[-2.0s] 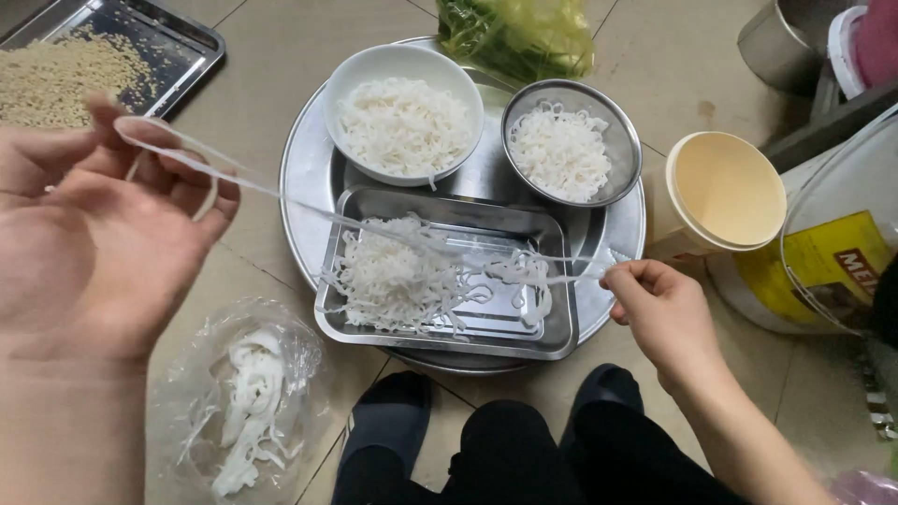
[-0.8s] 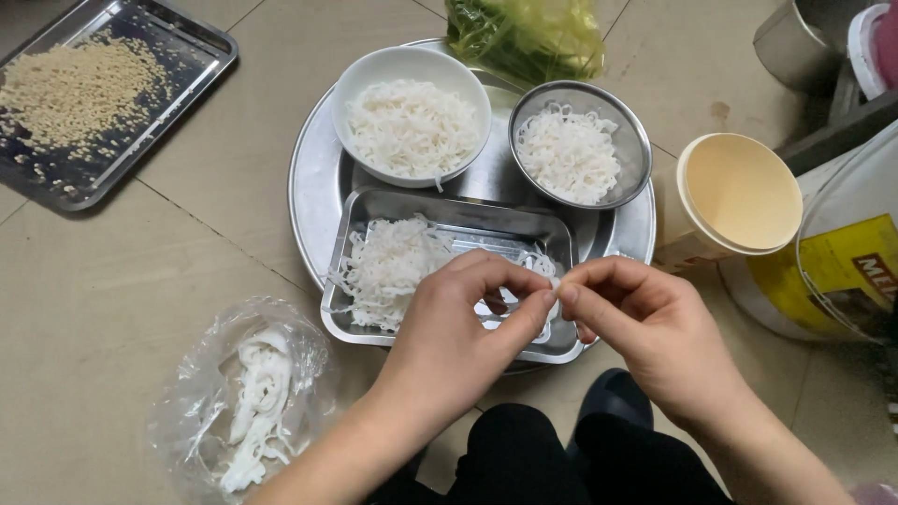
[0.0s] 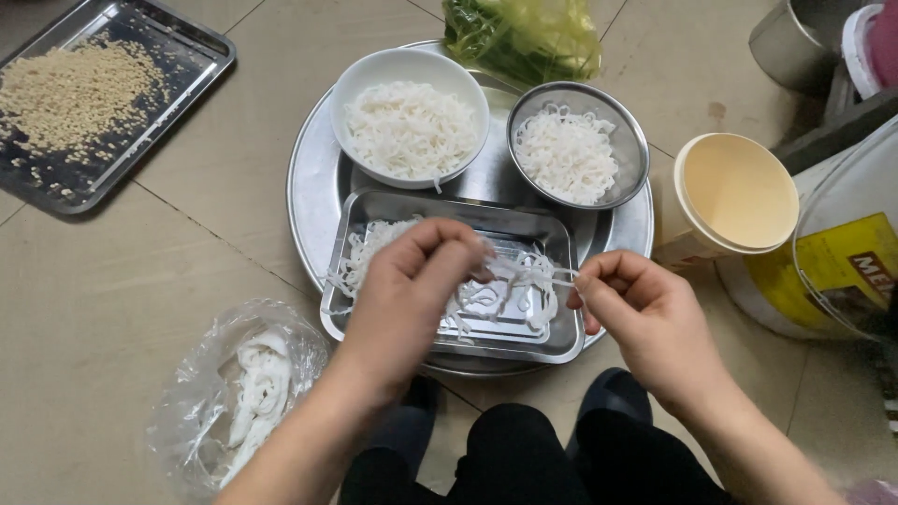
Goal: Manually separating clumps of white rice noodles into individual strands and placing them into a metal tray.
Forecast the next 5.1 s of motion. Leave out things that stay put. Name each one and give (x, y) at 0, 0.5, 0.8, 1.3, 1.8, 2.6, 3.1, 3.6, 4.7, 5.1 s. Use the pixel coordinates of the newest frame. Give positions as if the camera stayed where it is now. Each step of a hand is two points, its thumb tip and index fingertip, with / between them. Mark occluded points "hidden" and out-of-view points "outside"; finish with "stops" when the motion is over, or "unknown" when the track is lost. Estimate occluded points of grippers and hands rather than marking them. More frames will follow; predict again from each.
thin white rice noodle strands: (526, 272) (407, 195) (336, 178) (110, 113) (337, 123) (434, 229) hidden hidden hidden hidden
small white rice noodle clump: (539, 295) (539, 295) (539, 295) (539, 295) (539, 295) (539, 295) (539, 295) (532, 278) (566, 265) (565, 278)
left hand: (476, 249)/(485, 253) (186, 116)/(193, 115) (73, 87)/(79, 112) (33, 90)/(81, 94) (272, 18)/outside (366, 178)/(393, 171) (335, 202)/(384, 170) (489, 315)/(482, 296) (557, 313)/(567, 271) (558, 309)/(557, 279)
right hand: (583, 286)/(579, 289) (625, 280)/(617, 287) (658, 272)/(651, 278) (655, 241)/(648, 249) (483, 205)/(493, 200) (446, 249)/(449, 239) (440, 241)/(422, 231) (547, 272)/(559, 273) (598, 255)/(580, 233) (582, 264)/(577, 235)

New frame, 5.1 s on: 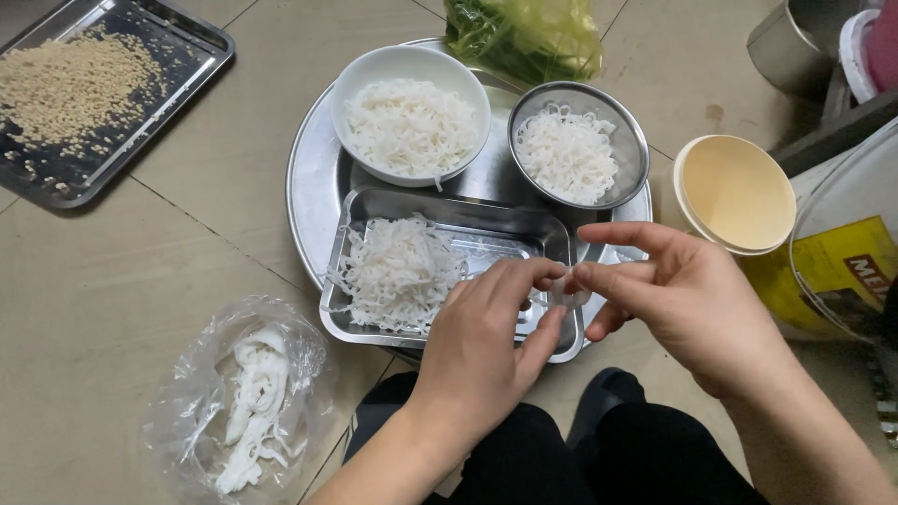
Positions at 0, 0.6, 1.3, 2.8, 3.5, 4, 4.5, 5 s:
small white rice noodle clump: (567, 283) (569, 271) (563, 303) (547, 225) (799, 212) (687, 240) (628, 272) (592, 266)
left hand: (558, 313)/(558, 282) (544, 323)/(545, 286) (554, 296)/(566, 283) (246, 175)/(272, 175) (96, 77)/(182, 57) (445, 110)/(474, 69) (385, 178)/(352, 215) (452, 184)/(397, 200)
right hand: (582, 268)/(577, 238) (605, 246)/(606, 215) (587, 263)/(587, 276) (785, 241)/(759, 227) (897, 227)/(871, 201) (743, 223)/(726, 227) (703, 240)/(685, 237) (665, 255)/(644, 250)

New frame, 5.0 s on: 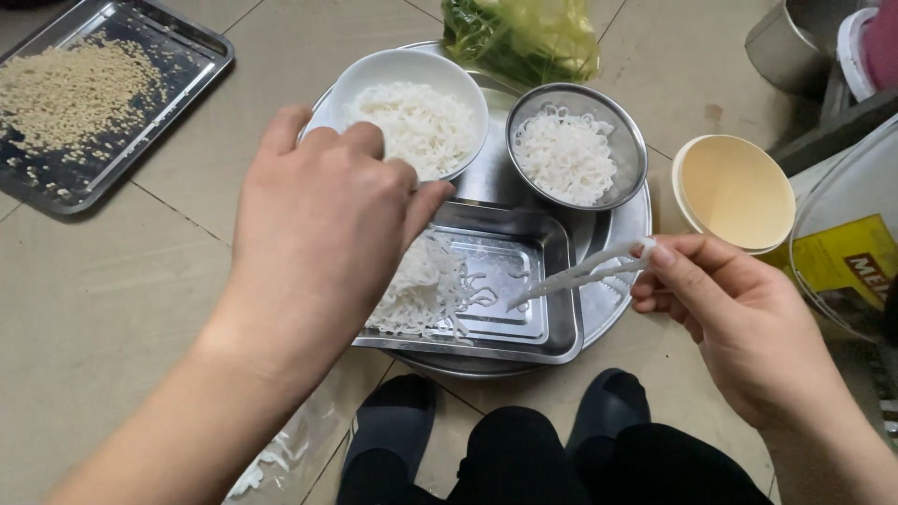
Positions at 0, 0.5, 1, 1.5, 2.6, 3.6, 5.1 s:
small white rice noodle clump: (589, 269) (613, 273) (592, 282) (594, 291) (448, 223) (324, 193) (448, 233)
left hand: (447, 188)/(393, 205) (433, 238)/(395, 214) (355, 272)/(336, 248) (602, 306)/(596, 298) (185, 179)/(215, 189) (250, 171)/(270, 176) (288, 226)/(321, 225)
right hand: (662, 257)/(641, 252) (651, 264)/(624, 263) (648, 267)/(620, 267) (611, 286)/(597, 305) (756, 236)/(758, 250) (467, 246)/(472, 244) (611, 245)/(608, 257)

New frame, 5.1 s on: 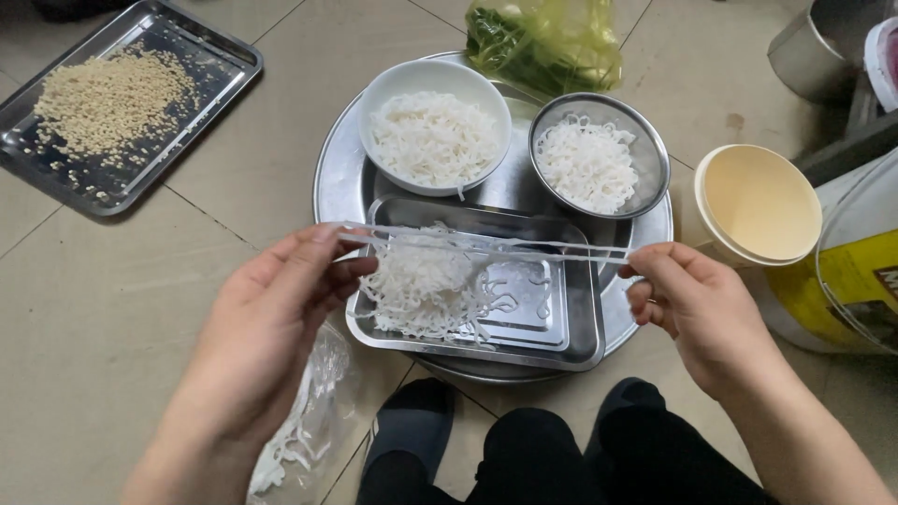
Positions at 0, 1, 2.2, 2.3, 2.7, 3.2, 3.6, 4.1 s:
small white rice noodle clump: (477, 244) (180, 198) (455, 212) (457, 231) hidden hidden hidden hidden
left hand: (327, 236)/(357, 235) (127, 183)/(155, 190) (430, 214)/(453, 202) (446, 219)/(466, 216) (416, 96)/(416, 84) (277, 314)/(298, 294) (476, 205)/(477, 170) (410, 117)/(435, 117)
right hand: (637, 258)/(634, 270) (711, 265)/(708, 274) (519, 215)/(519, 217) (530, 234)/(528, 236) (562, 243)/(556, 241) (494, 326)/(489, 322) (475, 342)/(467, 337) (470, 378)/(458, 377)

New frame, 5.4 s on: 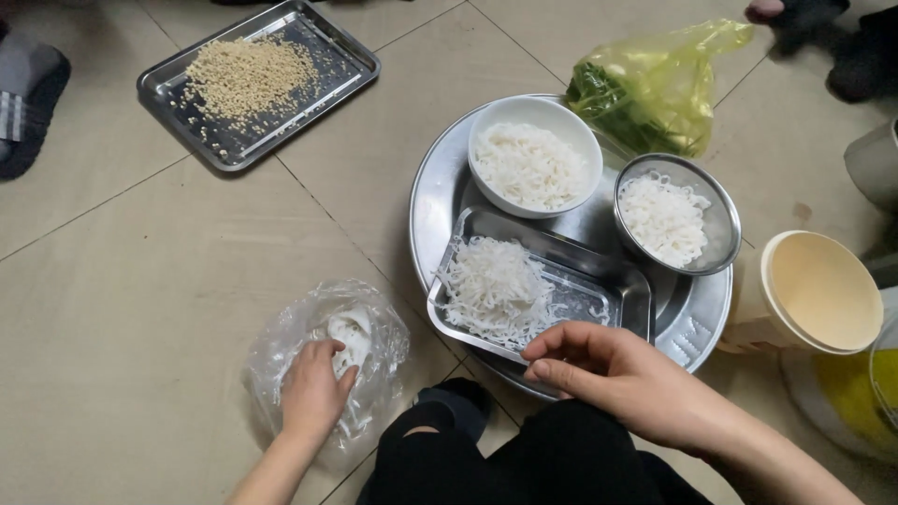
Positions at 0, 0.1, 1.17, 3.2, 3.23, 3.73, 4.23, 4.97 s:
long thick white rice noodle clump: (341, 344) (343, 344) (264, 339) hidden hidden hidden (481, 138) (681, 269)
left hand: (354, 372)/(338, 351) (361, 375)/(340, 343) (253, 341)/(255, 326) unknown
right hand: (535, 370)/(522, 369) (532, 370)/(520, 370) (558, 358)/(541, 353) (563, 354)/(544, 349) (562, 354)/(544, 350) (562, 354)/(544, 350) (575, 341)/(560, 333) (678, 312)/(669, 296)

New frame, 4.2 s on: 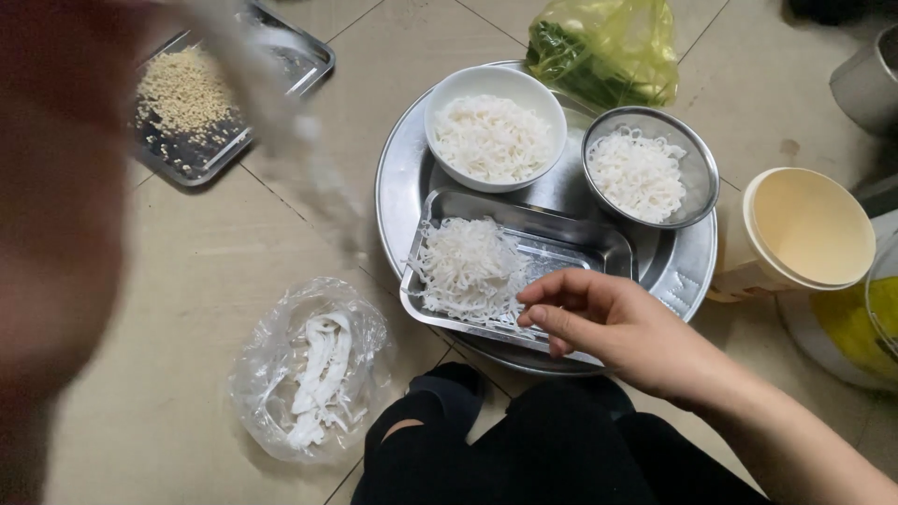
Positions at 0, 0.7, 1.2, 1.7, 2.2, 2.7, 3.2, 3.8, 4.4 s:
long thick white rice noodle clump: (281, 112) (637, 226) (609, 193) (544, 163) (427, 110) (539, 112) (554, 198) (611, 245) (596, 258)
left hand: outside (651, 174)/(682, 146) (592, 151)/(634, 154) unknown
right hand: (535, 315)/(522, 308) (643, 271)/(635, 255) (628, 304)/(621, 311) (619, 337)/(625, 337) (612, 335)/(612, 310) (579, 251)/(574, 238) (606, 252)/(589, 253) (617, 275)/(606, 259) (645, 249)/(628, 260)

